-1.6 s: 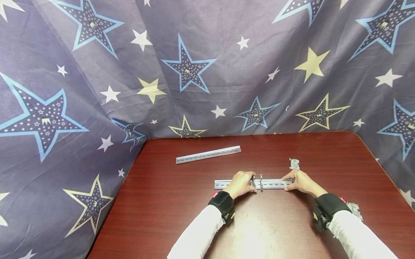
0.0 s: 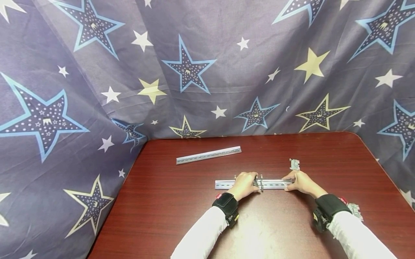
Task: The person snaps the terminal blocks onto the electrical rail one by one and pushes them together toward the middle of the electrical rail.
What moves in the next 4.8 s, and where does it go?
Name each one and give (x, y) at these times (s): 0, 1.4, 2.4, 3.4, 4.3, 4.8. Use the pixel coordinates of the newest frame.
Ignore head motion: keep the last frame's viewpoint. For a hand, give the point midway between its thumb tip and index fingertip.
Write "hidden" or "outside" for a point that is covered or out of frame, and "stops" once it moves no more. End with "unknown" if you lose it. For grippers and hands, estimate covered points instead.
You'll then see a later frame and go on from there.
gray terminal block: hidden hidden (236, 182) (238, 183) (252, 183) (253, 183)
left hand: (251, 183) (242, 175) (229, 181) (231, 182) (245, 181) (247, 182)

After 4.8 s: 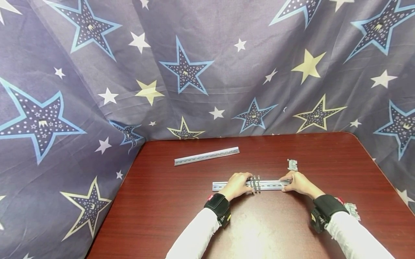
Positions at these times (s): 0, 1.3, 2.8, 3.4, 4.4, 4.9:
slotted silver electrical rail: (251, 186) (251, 186) (252, 186) (250, 183) (249, 174) (248, 172)
gray terminal block: (255, 184) (255, 184) (255, 185) (253, 181) (251, 173) (250, 170)
gray terminal block: (252, 183) (252, 185) (252, 185) (250, 181) (247, 173) (247, 170)
left hand: (245, 182) (238, 182) (216, 186) (215, 183) (214, 174) (214, 172)
right hand: (272, 185) (272, 185) (272, 185) (269, 181) (266, 174) (265, 171)

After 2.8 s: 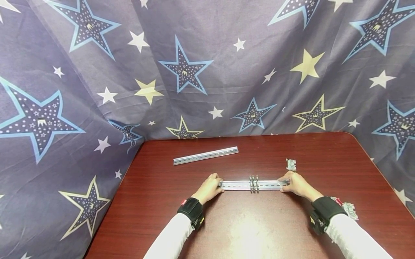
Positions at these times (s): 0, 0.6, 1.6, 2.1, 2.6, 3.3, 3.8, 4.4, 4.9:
slotted silver electrical rail: (250, 186) (249, 182) (247, 174) (247, 172) stops
gray terminal block: (254, 184) (252, 181) (249, 172) (249, 170) stops
gray terminal block: (251, 184) (249, 181) (246, 172) (246, 170) stops
left hand: (215, 186) (214, 183) (213, 174) (213, 172) (213, 171) (213, 168) (197, 162) (184, 161) (184, 160)
right hand: (271, 185) (268, 181) (265, 173) (264, 170) (264, 169) (263, 169) (265, 167) (272, 173) (274, 177)

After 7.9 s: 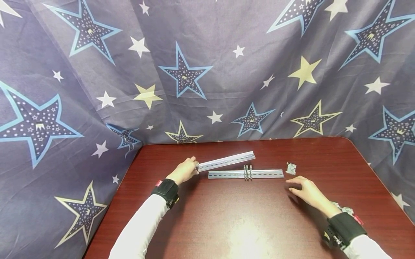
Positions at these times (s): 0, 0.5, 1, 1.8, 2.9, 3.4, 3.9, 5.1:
slotted silver electrical rail: (221, 163) (234, 170) (247, 181) (253, 194) stops
left hand: (190, 170) (200, 175) (210, 183) (218, 192) (219, 197) (216, 196) stops
right hand: (280, 184) (282, 184) (284, 182) (283, 184) (278, 190) (274, 193) (269, 195) (271, 192)

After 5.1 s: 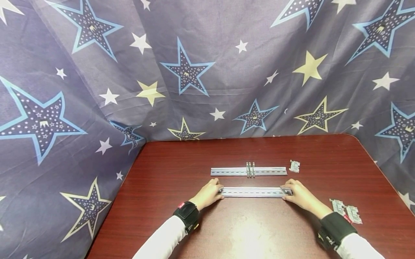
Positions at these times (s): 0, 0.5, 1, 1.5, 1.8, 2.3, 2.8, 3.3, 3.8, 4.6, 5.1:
right hand: (274, 190) (273, 189) (280, 169) (291, 163) (288, 163) (287, 166) (287, 166) (287, 167) (285, 166) (286, 167) (279, 164)

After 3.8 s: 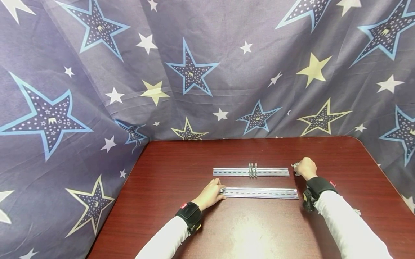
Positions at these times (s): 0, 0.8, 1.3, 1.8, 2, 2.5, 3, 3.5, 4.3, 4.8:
gray terminal block: (296, 168) (297, 169) (290, 168) (281, 168) (276, 169) (264, 175) (254, 181) (245, 186) (239, 192) (238, 192)
right hand: (288, 168) (289, 168) (282, 165) (273, 165) (269, 166) (257, 172) (247, 178) (239, 183) (232, 189) (231, 189)

